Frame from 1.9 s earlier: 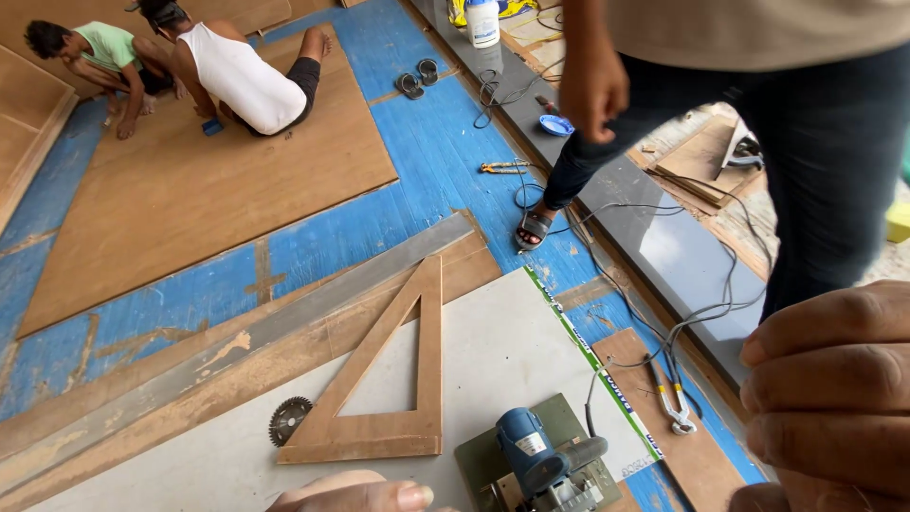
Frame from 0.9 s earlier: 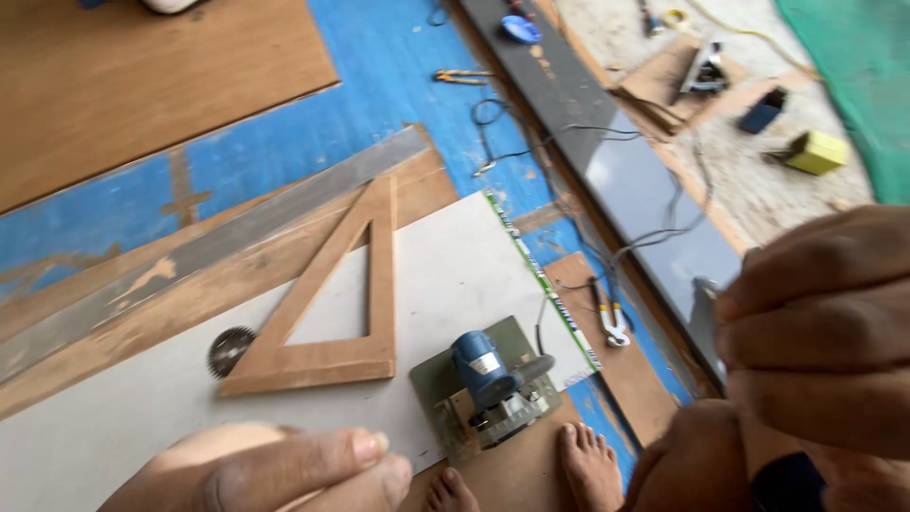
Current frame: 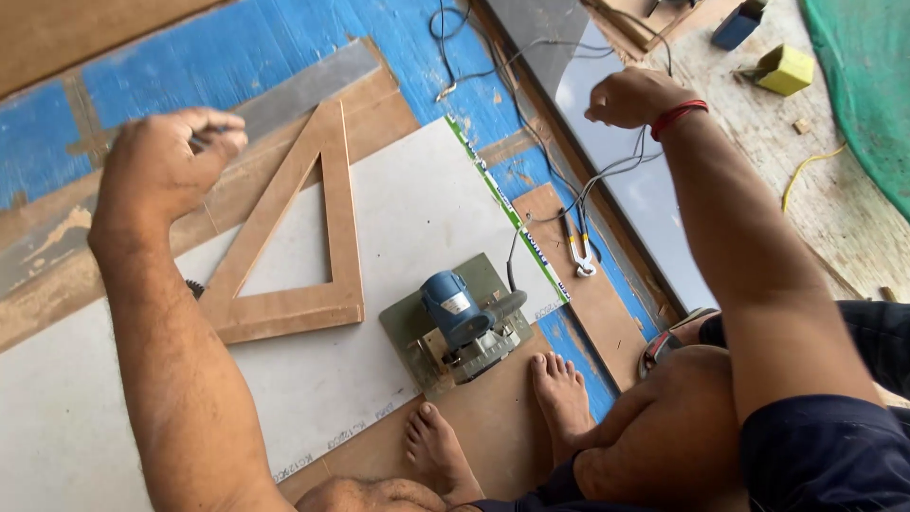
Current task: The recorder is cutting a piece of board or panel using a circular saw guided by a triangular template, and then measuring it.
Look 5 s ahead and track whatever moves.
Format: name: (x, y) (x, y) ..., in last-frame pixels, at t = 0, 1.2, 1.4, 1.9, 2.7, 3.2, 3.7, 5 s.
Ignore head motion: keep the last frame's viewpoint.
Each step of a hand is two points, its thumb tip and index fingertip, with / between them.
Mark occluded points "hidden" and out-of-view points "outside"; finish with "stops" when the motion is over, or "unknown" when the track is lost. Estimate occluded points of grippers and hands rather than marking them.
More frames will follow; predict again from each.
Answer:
blue circular saw with green base plate: (458, 321) (447, 332) (453, 325) (461, 321) (492, 311) (500, 313) (513, 301) (666, 270)
wooden triangular template: (340, 228) (340, 228) (340, 228) (340, 228) (340, 228) (340, 228) (340, 228) (382, 224)
left hand: (241, 130)/(235, 119) (415, 400)/(409, 416) (417, 400)/(411, 411) (417, 395)/(412, 401) (410, 377)/(415, 386) (410, 275)/(411, 294) (392, 260)/(387, 264) (404, 360)/(379, 302)
right hand: (586, 108)/(593, 113) (466, 359)/(477, 343) (473, 358)/(479, 343) (481, 362)/(483, 348) (499, 352)/(503, 344) (557, 253)/(540, 293) (570, 269)/(543, 287) (726, 296)/(708, 290)

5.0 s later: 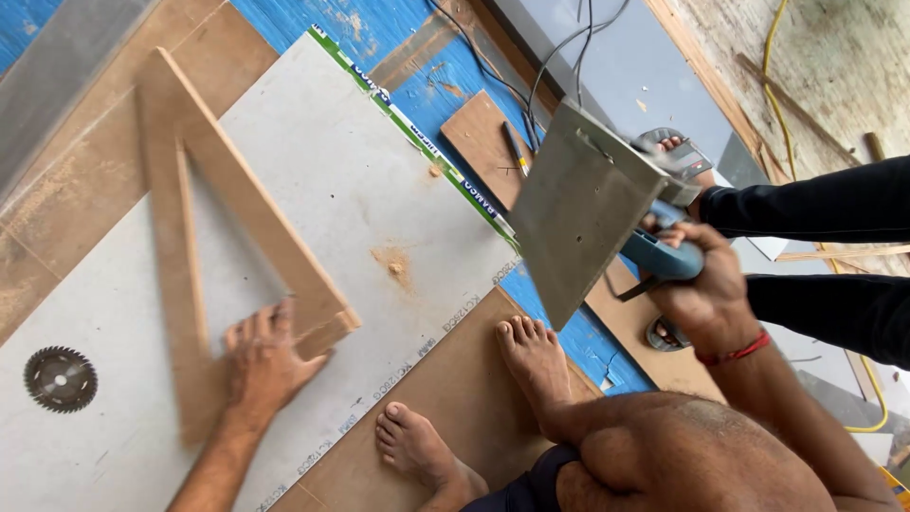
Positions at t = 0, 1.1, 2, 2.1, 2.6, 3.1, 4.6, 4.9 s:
blue circular saw with green base plate: (604, 213) (612, 219) (623, 232) (623, 234) (615, 224) (607, 216) stops
wooden triangular template: (256, 206) (257, 179) (257, 179) (257, 179) (257, 179) (257, 179) (414, 195) (413, 198)
left hand: (333, 353)/(287, 296) (370, 302)/(349, 262) (443, 191)/(406, 149) (466, 203)/(435, 157) (455, 274)/(430, 232) (416, 305)/(388, 269) (483, 335)/(452, 277) (485, 335)/(450, 281)
right hand: (674, 230)/(655, 222) (672, 216)/(648, 214) (692, 230)/(666, 228) (692, 232)/(665, 228) (679, 208)/(650, 207) (670, 196)/(649, 197) stops

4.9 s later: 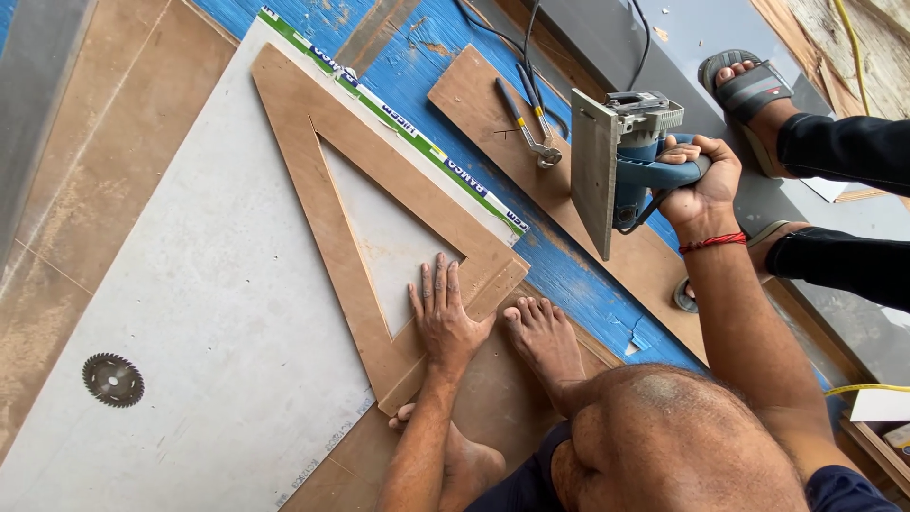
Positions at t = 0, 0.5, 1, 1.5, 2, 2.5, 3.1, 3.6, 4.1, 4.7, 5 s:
blue circular saw with green base plate: (626, 159) (627, 159) (624, 171) (599, 189) (623, 215) (611, 230) (612, 219) (613, 218) (609, 217) (600, 217) (595, 210)
left hand: (496, 310)/(451, 261) (492, 311)/(451, 261) (492, 312)/(452, 262) (401, 246)/(346, 221) (349, 220)/(292, 206) (349, 218)/(293, 205) (350, 218)/(295, 208) (352, 217)/(296, 204) stops
right hand: (699, 136)/(675, 136) (702, 136)/(679, 134) (697, 149)/(674, 146) (754, 164)/(651, 183) (670, 249)/(640, 259) (658, 287)/(637, 273) (663, 278)/(641, 270) (662, 282)/(641, 274) (652, 279)/(640, 282) (640, 274)/(630, 276) (634, 267)/(622, 254)

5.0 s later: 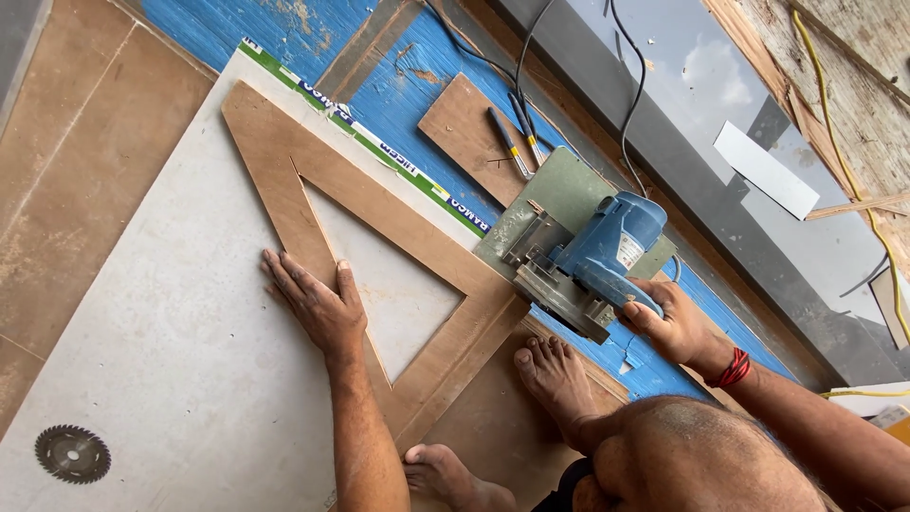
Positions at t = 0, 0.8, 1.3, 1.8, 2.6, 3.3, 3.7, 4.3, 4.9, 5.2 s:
blue circular saw with green base plate: (586, 249) (575, 234) (569, 234) (575, 236) (567, 224) (555, 212) (550, 210) (533, 212) (530, 210) (528, 206)
wooden triangular template: (387, 216) (394, 219) (388, 220) (392, 227) (398, 224) (394, 217) (400, 223) (390, 236) stops
right hand: (630, 308)/(612, 291) (609, 286)/(595, 282) (607, 281)/(593, 286) (613, 268)/(609, 282) (605, 253)/(600, 266) (589, 248)/(585, 267) (582, 241)/(577, 257) (557, 234)/(560, 248) (547, 230)/(551, 244) (541, 228)/(549, 244)

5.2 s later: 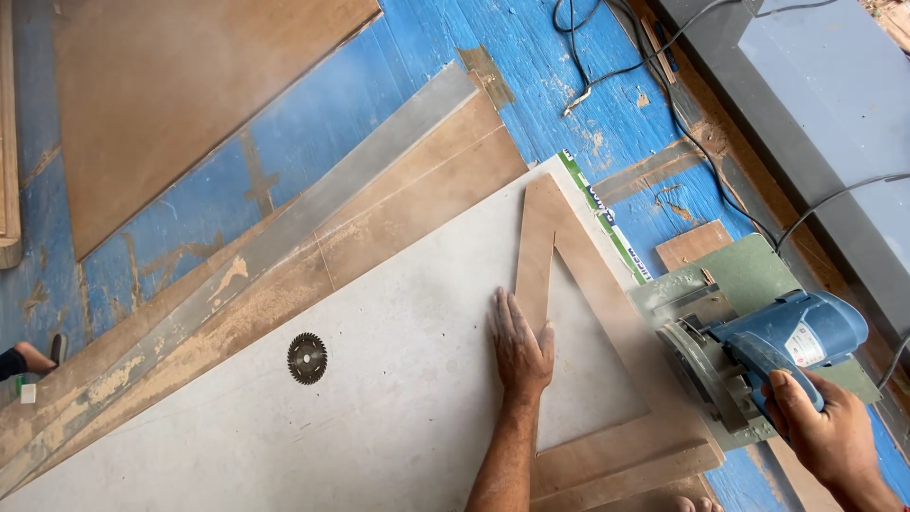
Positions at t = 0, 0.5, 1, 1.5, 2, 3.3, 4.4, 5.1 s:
blue circular saw with green base plate: (761, 346) (755, 335) (744, 321) (740, 306) (734, 292) (712, 265) (692, 259) (687, 258)
wooden triangular template: (606, 313) (610, 322) (609, 315) (609, 319) (612, 321) (599, 328) (599, 331) (607, 335)
left hand: (548, 323)/(507, 295) (557, 331)/(512, 301) (553, 332)/(510, 303) (555, 335)/(512, 306) (559, 337)/(515, 307) (554, 342)/(513, 311) stops
right hand: (771, 373)/(774, 399) (770, 372)/(765, 381) (751, 361)/(750, 365) (742, 347)/(741, 351) (729, 330)/(730, 338) (688, 295)/(697, 295) (661, 279)/(676, 270) (661, 267)/(677, 268)

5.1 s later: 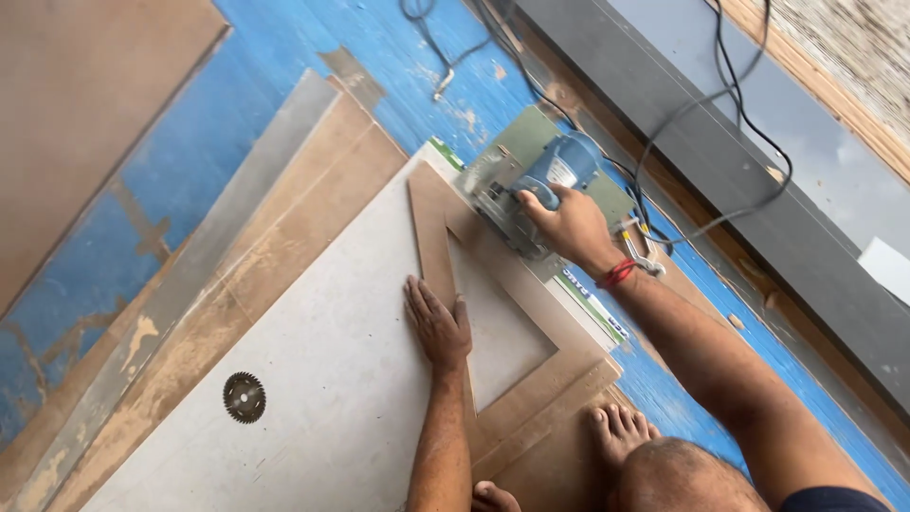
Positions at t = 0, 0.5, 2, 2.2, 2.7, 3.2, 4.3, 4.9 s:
blue circular saw with green base plate: (543, 185) (540, 206) (519, 205) (511, 204) (521, 207) (512, 195) (699, 353) (676, 361)
wooden triangular template: (508, 276) (505, 288) (487, 285) (478, 287) (484, 295) (490, 288) (485, 298) (487, 298)
left hand: (461, 296)/(417, 281) (456, 298)/(408, 282) (436, 279)/(389, 265) (431, 280)/(387, 266) (438, 288)/(396, 274) (443, 282)/(400, 271) (439, 293)/(398, 277) (441, 296)/(401, 280)
right hand: (521, 197)/(542, 198) (523, 200)/(542, 200) (515, 204)/(526, 227) (516, 213)/(527, 233) (510, 238)/(534, 238) (498, 221)/(525, 219) (697, 417)/(711, 402) (690, 435)/(697, 427)

